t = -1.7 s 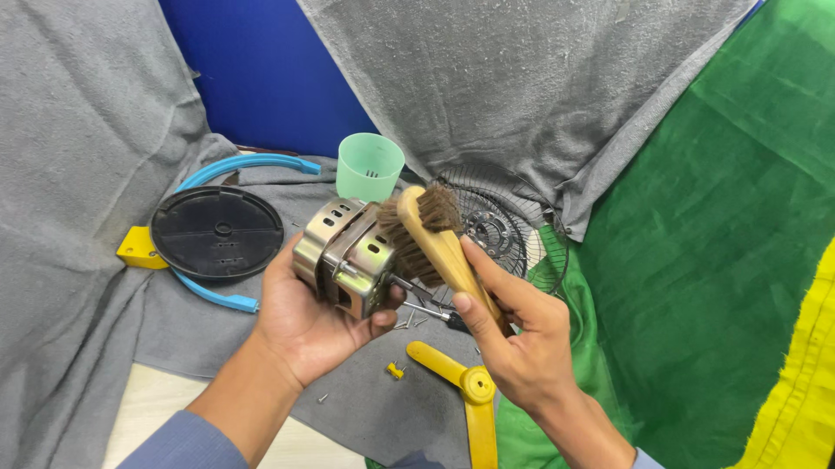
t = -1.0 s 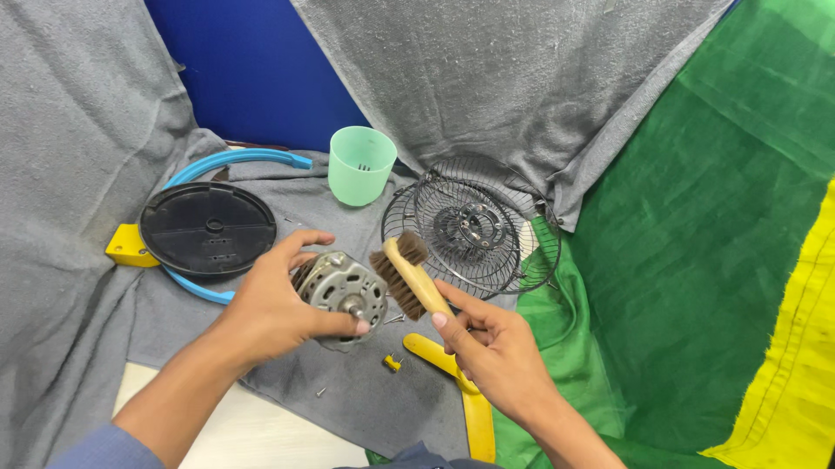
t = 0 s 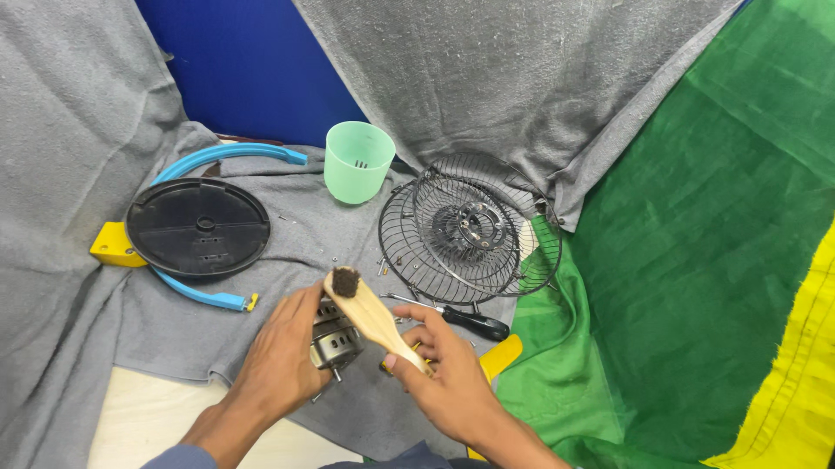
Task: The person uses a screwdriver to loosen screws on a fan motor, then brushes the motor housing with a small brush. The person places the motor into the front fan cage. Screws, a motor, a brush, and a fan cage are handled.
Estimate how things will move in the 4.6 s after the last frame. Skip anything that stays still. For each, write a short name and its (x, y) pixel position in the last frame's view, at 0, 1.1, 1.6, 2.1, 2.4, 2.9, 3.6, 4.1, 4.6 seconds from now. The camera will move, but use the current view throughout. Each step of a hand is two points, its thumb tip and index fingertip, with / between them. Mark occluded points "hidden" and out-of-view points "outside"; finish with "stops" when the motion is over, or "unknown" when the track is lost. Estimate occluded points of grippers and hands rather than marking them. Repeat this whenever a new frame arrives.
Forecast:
silver metal fan motor: (333, 337) (328, 328) (354, 329) (351, 330) (363, 321) (357, 328) (356, 328) (362, 318) (365, 315)
wooden brush with brown bristles: (374, 320) (356, 330) (381, 316) (383, 320) (406, 301) (393, 317) (385, 321) (413, 310) (434, 305)
left hand: (335, 365)/(326, 277) (358, 347)/(316, 265) (373, 357)/(345, 299) (373, 355)/(345, 294) (376, 356)/(343, 287) stops
right hand: (391, 363)/(394, 315) (379, 368)/(375, 326) (399, 351)/(404, 312) (405, 356)/(404, 312) (420, 333)/(427, 295) (413, 353)/(416, 311) (413, 354)/(412, 317) (434, 342)/(436, 314) (446, 331)/(453, 303)

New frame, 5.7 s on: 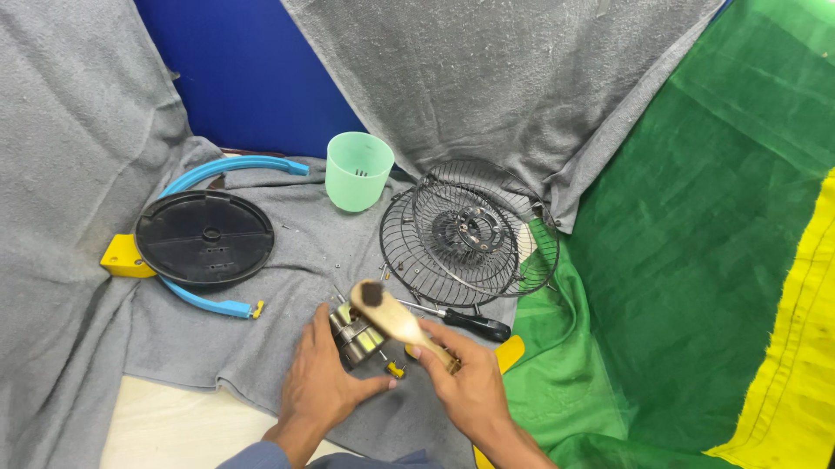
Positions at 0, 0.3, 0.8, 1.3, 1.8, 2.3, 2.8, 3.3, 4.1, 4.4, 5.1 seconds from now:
silver metal fan motor: (356, 334) (362, 325) (367, 324) (366, 324) (364, 324) (363, 328) (364, 335) (385, 356) (360, 326) (357, 324) (379, 338)
wooden brush with brown bristles: (398, 320) (453, 310) (501, 340) (578, 358) (553, 352) stops
left hand: (392, 387)/(318, 301) (393, 370)/(318, 298) (391, 369)/(338, 322) (389, 366)/(335, 321) (399, 351)/(332, 326) (366, 290)/(329, 330) (377, 298)/(351, 327) (415, 365)/(347, 319) (379, 361)/(344, 289) (373, 364)/(341, 290) (389, 383)/(378, 296)
right hand: (413, 349)/(419, 317) (463, 338)/(471, 321) (516, 373)/(520, 362) (564, 391)/(587, 377) (521, 380)/(543, 358) (498, 382)/(518, 357) (498, 386)/(516, 359) stops

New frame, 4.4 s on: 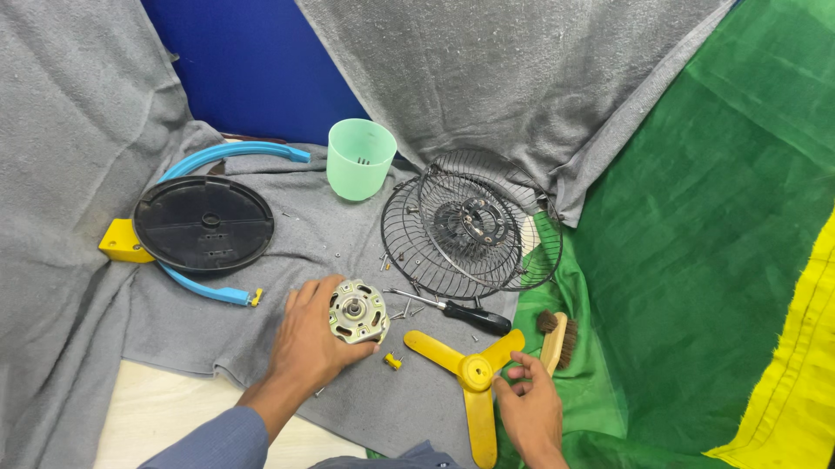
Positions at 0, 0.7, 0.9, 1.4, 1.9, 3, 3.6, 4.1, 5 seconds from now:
silver metal fan motor: (356, 314) (379, 329) (380, 327) (365, 323) (347, 319) (348, 317) (343, 317) (346, 310) (351, 291)
wire fan cage with open metal hub ring: (483, 221) (483, 221) (483, 221) (483, 221) (483, 221) (478, 217) (401, 248) (357, 289) (355, 283)
left hand: (372, 355)/(341, 280) (388, 374)/(378, 287) (399, 369)/(377, 289) (387, 335)/(359, 297) (365, 322)/(323, 293) (366, 358)/(342, 274) (328, 330)/(326, 270) (364, 348)/(347, 291) (296, 283)/(317, 267)
right hand: (496, 382)/(515, 357) (495, 383)/(512, 358) (494, 383)/(513, 357) (494, 383)/(512, 357) (494, 383)/(512, 357) (494, 274)/(486, 278) (489, 308)/(476, 276) (471, 305)/(446, 280) (458, 300)/(441, 282)

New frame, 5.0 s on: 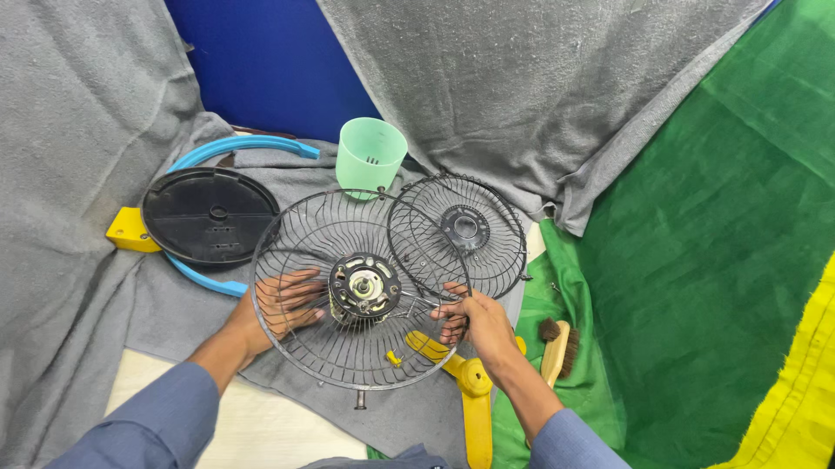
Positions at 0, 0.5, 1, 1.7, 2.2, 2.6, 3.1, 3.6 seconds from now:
left hand: (302, 282)/(323, 266) (274, 271)/(282, 276) (270, 283)/(279, 279) (272, 274)/(278, 266) (277, 274)/(281, 267) (277, 283)/(282, 272) stops
right hand: (462, 306)/(446, 287) (453, 303)/(442, 278) (455, 287)/(444, 272) (454, 271)/(445, 260) (459, 271)/(449, 262) (446, 282)/(448, 266) (386, 304)/(390, 279) (366, 309)/(364, 296)

